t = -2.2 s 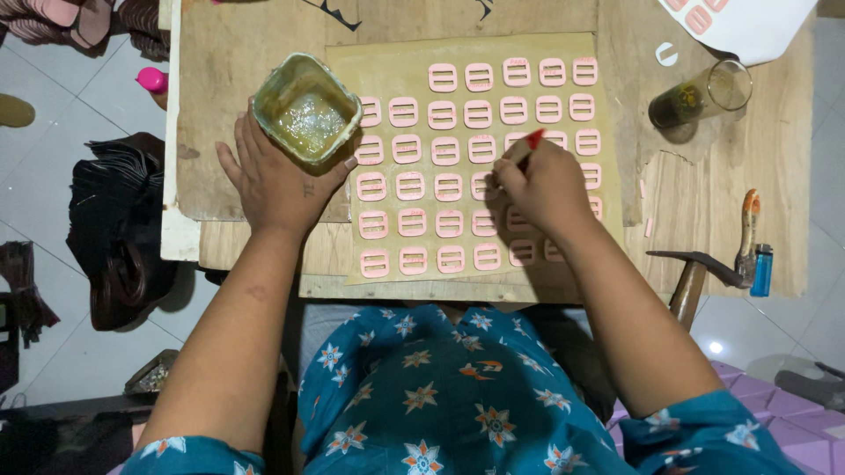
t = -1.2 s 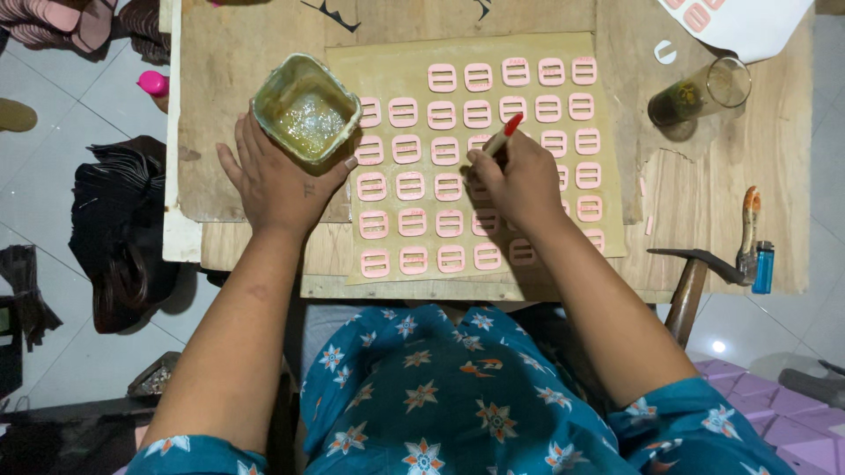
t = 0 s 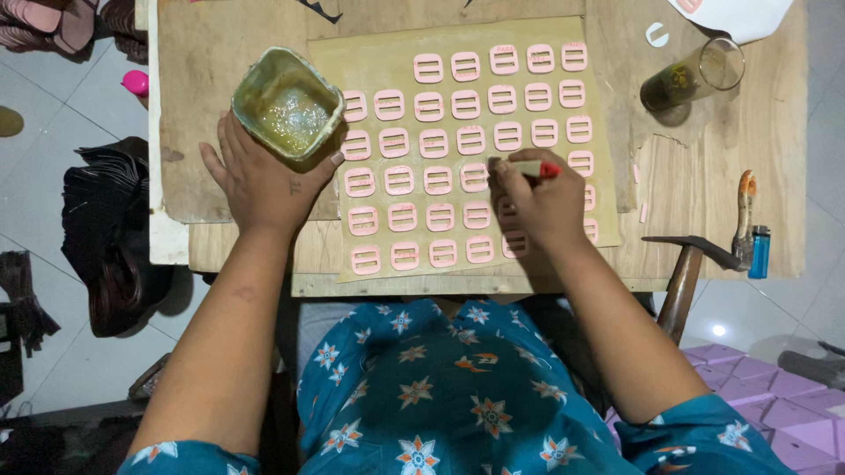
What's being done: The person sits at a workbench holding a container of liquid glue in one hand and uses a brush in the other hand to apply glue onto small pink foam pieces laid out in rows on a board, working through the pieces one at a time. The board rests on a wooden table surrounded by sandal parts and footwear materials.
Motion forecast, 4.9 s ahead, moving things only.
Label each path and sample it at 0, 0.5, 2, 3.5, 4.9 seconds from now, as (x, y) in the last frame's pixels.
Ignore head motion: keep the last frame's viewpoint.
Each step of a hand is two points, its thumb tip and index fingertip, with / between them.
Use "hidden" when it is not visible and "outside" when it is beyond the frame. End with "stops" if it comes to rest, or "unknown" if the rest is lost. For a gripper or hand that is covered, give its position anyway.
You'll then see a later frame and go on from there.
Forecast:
small glue brush with red-tipped handle: (523, 168) (518, 151) (509, 171) (512, 204) (500, 99)
right hand: (506, 167)/(515, 161) (499, 157)/(499, 159) (493, 176)/(492, 173) (492, 204)/(499, 195) (503, 87)/(488, 93)

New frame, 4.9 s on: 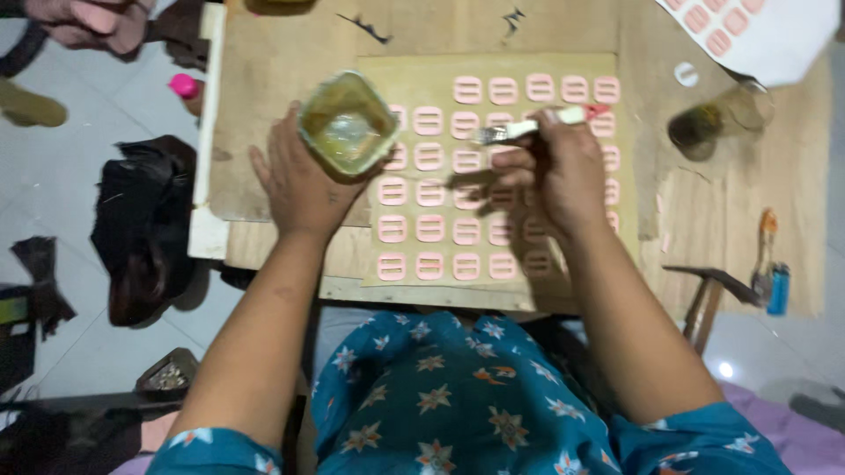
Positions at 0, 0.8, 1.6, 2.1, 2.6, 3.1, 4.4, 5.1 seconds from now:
small glue brush with red-tipped handle: (539, 124) (578, 179) (586, 155) (553, 157) (579, 187) (614, 179) (558, 224) (583, 235)
right hand: (544, 114)/(527, 118) (556, 183)/(562, 177) (563, 165)/(574, 165) (537, 164)/(545, 167) (562, 189)/(564, 183) (581, 173)/(576, 172) (545, 226)/(541, 208) (566, 234)/(565, 217)

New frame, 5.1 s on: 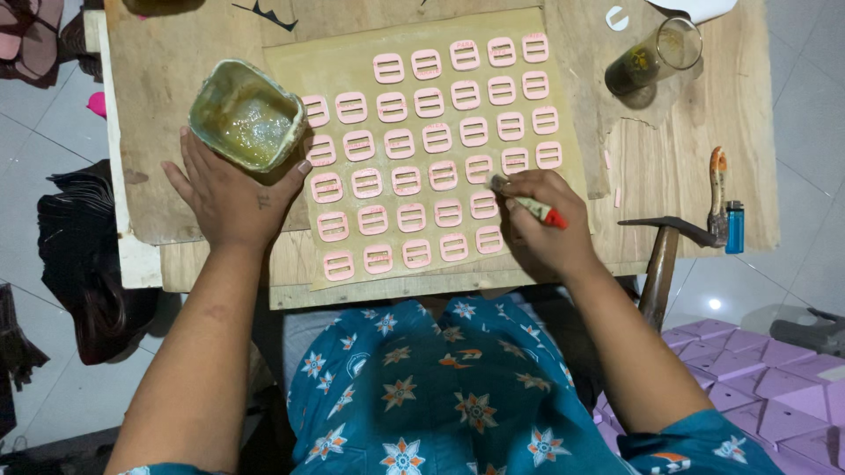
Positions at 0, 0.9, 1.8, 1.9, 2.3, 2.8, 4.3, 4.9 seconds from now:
small glue brush with red-tipped handle: (529, 203) (534, 166) (508, 181) (517, 167) (540, 178) (515, 158) (467, 158) (267, 140)
left hand: (315, 167)/(199, 122) (314, 167)/(204, 123) (314, 167)/(203, 122) (315, 167)/(206, 121) (313, 171)/(205, 123) (314, 167)/(206, 122) (300, 160)/(199, 96) (303, 164)/(199, 94)
right hand: (513, 205)/(508, 188) (517, 170)/(513, 152) (490, 179)/(487, 172) (497, 165)/(494, 164) (518, 175)/(519, 170) (495, 159)/(493, 156) (452, 162)/(449, 153) (263, 152)/(239, 133)

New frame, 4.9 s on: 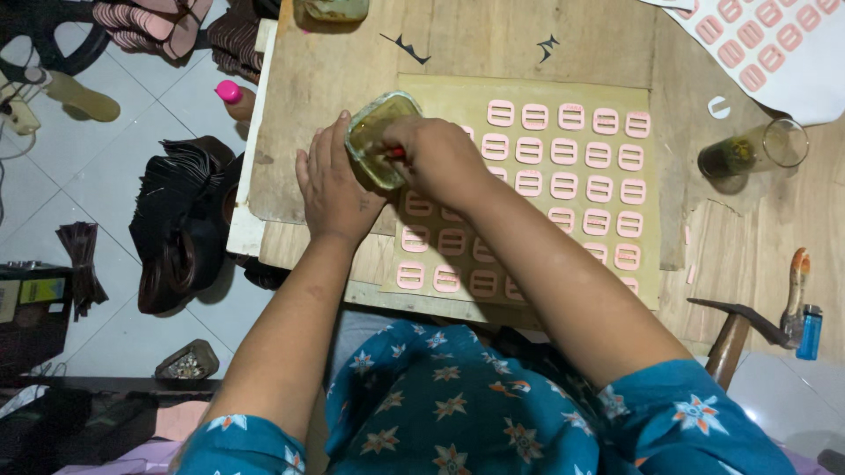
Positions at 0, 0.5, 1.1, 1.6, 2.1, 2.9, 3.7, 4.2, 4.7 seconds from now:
small glue brush with red-tipped handle: (391, 152) (644, 177) (639, 224) (639, 217) (663, 224) (647, 202) (661, 201) (634, 241) (537, 181)
left hand: (404, 178)/(341, 103) (417, 178)/(338, 117) (412, 180)/(330, 121) (416, 185)/(331, 121) (415, 183)/(329, 121) (413, 186)/(333, 124) (411, 184)/(331, 122) (413, 185)/(337, 123) (410, 183)/(345, 109)
right hand: (385, 161)/(370, 142) (655, 164)/(633, 173) (614, 221)/(622, 218) (617, 212)/(617, 207) (639, 214)/(643, 208) (623, 195)/(632, 197) (637, 191)/(634, 199) (615, 230)/(616, 236) (521, 191)/(529, 174)

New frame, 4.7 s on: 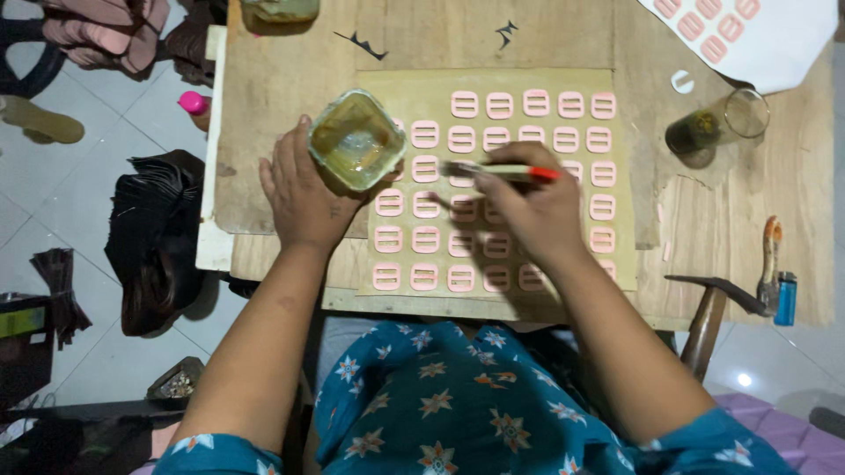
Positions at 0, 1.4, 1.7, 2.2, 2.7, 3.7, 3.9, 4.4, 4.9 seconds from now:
small glue brush with red-tipped handle: (502, 172) (588, 168) (578, 191) (588, 235) (601, 236) (590, 225) (594, 213) (610, 235) (579, 241)
left hand: (378, 182)/(302, 113) (384, 185)/(295, 126) stops
right hand: (486, 183)/(493, 165) (570, 160)/(578, 156) (556, 198)/(573, 193) (576, 242)/(575, 231) (584, 234)/(587, 224) (578, 228)/(575, 215) (577, 211)/(573, 201) (594, 233)/(593, 220) (565, 242)/(562, 231)

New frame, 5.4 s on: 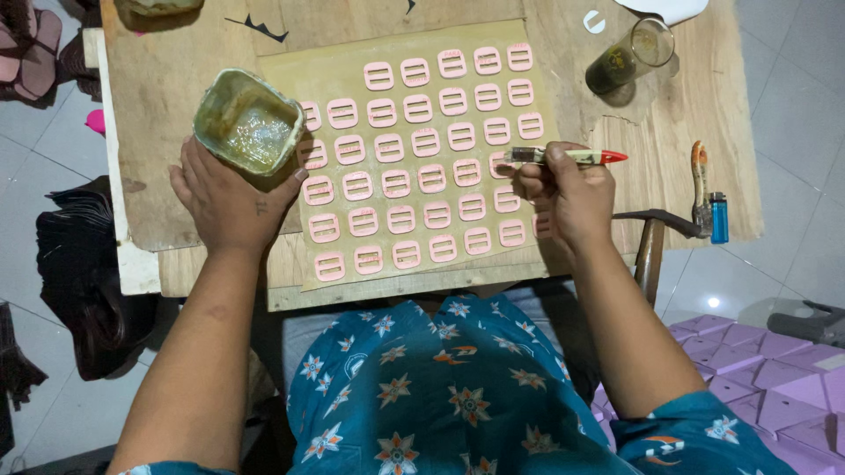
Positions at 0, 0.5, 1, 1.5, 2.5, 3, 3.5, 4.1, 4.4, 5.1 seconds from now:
small glue brush with red-tipped handle: (565, 156) (400, 152) (285, 143) (581, 146) (576, 123) (578, 125) (586, 129) (607, 128) (582, 148) (555, 130)
left hand: (312, 171)/(200, 127) (298, 171)/(202, 107) (298, 174)/(200, 102) (313, 166)/(200, 121) (309, 175)/(210, 131) (311, 171)/(200, 125) (309, 174)/(209, 127) stops
right hand: (553, 150)/(546, 150) (394, 163)/(389, 145) (255, 143)/(265, 124) (583, 132)/(573, 132) (550, 126)/(555, 124) (552, 130)/(563, 133) (561, 128)/(564, 132) (580, 123)/(580, 116) (559, 155)/(562, 155) (535, 142)/(536, 140)

